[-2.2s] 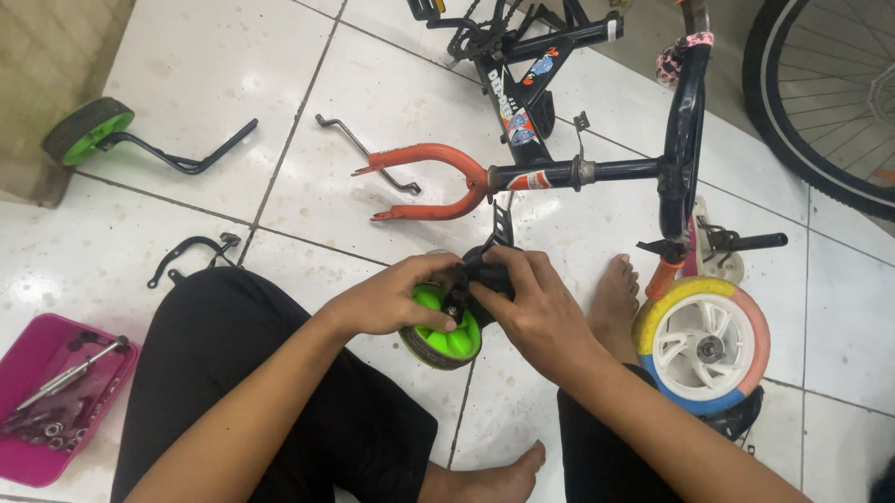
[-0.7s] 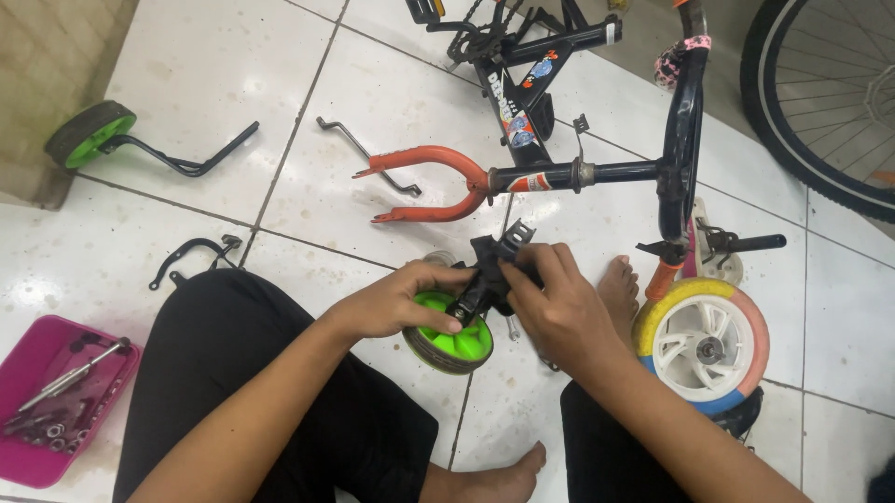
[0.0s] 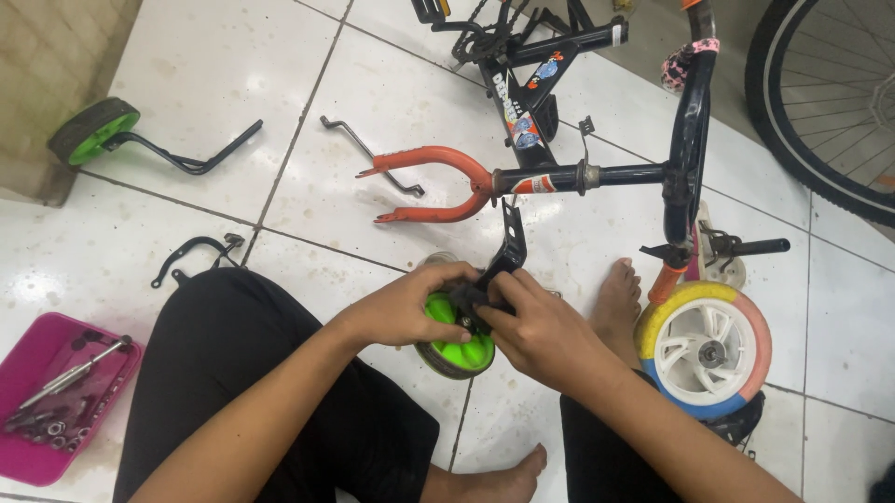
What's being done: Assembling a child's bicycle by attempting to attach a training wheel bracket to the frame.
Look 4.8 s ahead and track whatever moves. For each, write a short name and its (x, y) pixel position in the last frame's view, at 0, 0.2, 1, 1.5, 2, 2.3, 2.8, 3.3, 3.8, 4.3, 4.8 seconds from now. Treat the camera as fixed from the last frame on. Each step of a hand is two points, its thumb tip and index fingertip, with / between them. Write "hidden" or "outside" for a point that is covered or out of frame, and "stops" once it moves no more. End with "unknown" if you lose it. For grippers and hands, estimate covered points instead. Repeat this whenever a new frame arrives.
green training wheel with black bracket: (464, 321) (462, 319) (450, 286) (450, 285) (445, 283) stops
black cloth rag: (473, 299) (495, 291) (488, 286) (461, 285) (454, 282) (455, 279) (461, 274) (469, 285) (459, 285) (465, 287) (471, 288)
left hand: (463, 336)/(484, 290) (462, 337)/(482, 293) (447, 307)/(457, 270) (450, 301)/(454, 285) (448, 300)/(451, 278) (449, 302)/(453, 274) (441, 297)/(454, 266) stops
right hand: (495, 320)/(483, 314) (525, 290)/(508, 278) (531, 275)/(519, 257) (472, 294)/(459, 281) (463, 296)/(452, 287) (469, 293)/(460, 283) (458, 305)/(447, 296) (504, 268)/(489, 250) (472, 295)/(454, 278) (491, 291)/(472, 270) (506, 288)/(486, 264)

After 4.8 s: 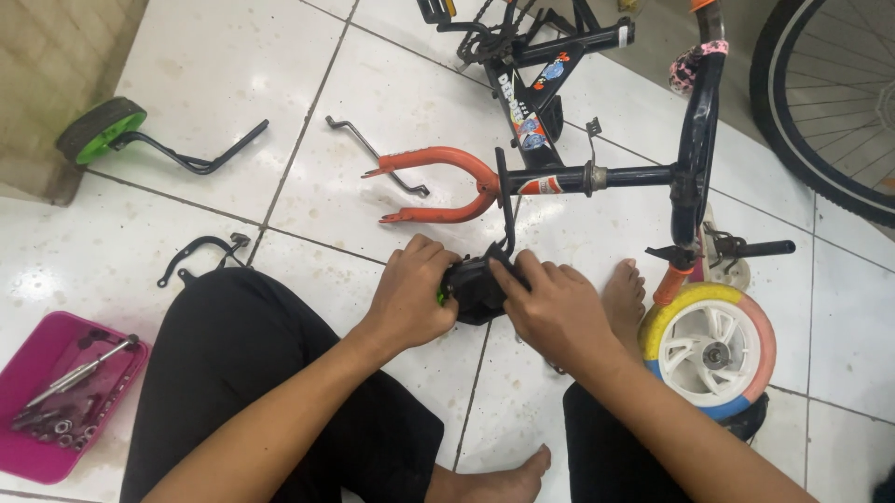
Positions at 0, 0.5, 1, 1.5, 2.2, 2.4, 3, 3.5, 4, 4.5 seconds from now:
green training wheel with black bracket: (449, 282) (456, 281) (463, 293) (466, 295) (467, 283) (467, 278) (469, 275) stops
black cloth rag: (478, 289) (492, 289) (499, 284) (503, 281) (484, 297) (483, 298) (472, 296) (470, 298) stops
left hand: (448, 297)/(459, 264) (442, 302)/(461, 272) (417, 304)/(451, 288) (414, 301)/(452, 286) (426, 296)/(458, 276) (433, 293)/(473, 246) (437, 295)/(477, 247) (445, 305)/(487, 258) (445, 301)/(484, 243) (446, 303)/(487, 245)
right hand: (513, 290)/(493, 266) (542, 271)/(525, 245) (555, 282)/(535, 249) (564, 281)/(546, 243) (525, 314)/(507, 284) (521, 303)/(510, 265) (498, 313)/(493, 273) (487, 311)/(483, 286) (477, 301)/(468, 279) (477, 296)/(466, 278)

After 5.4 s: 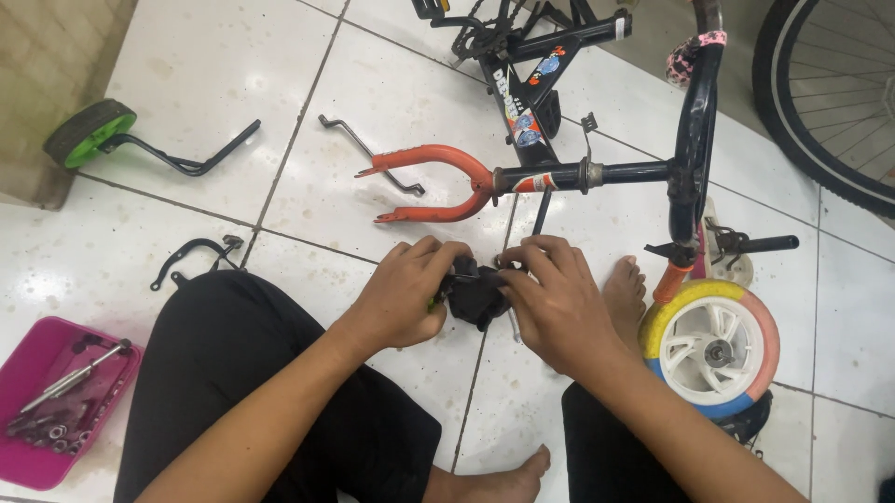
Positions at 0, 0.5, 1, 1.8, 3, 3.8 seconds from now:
green training wheel with black bracket: (456, 277) (452, 307) (465, 310) (475, 316) (466, 311) (466, 317)
black cloth rag: (477, 296) (503, 286) (505, 285) (529, 312) (489, 298) (493, 296)
left hand: (436, 299)/(471, 249) (440, 325)/(470, 271) (494, 338)/(501, 288) (457, 324)/(506, 302) (471, 307)/(491, 308) (469, 322)/(494, 324)
right hand: (508, 283)/(500, 280) (538, 267)/(539, 267) (528, 264)/(525, 264) (564, 253)/(545, 244) (495, 300)/(472, 278) (502, 285)/(497, 259)

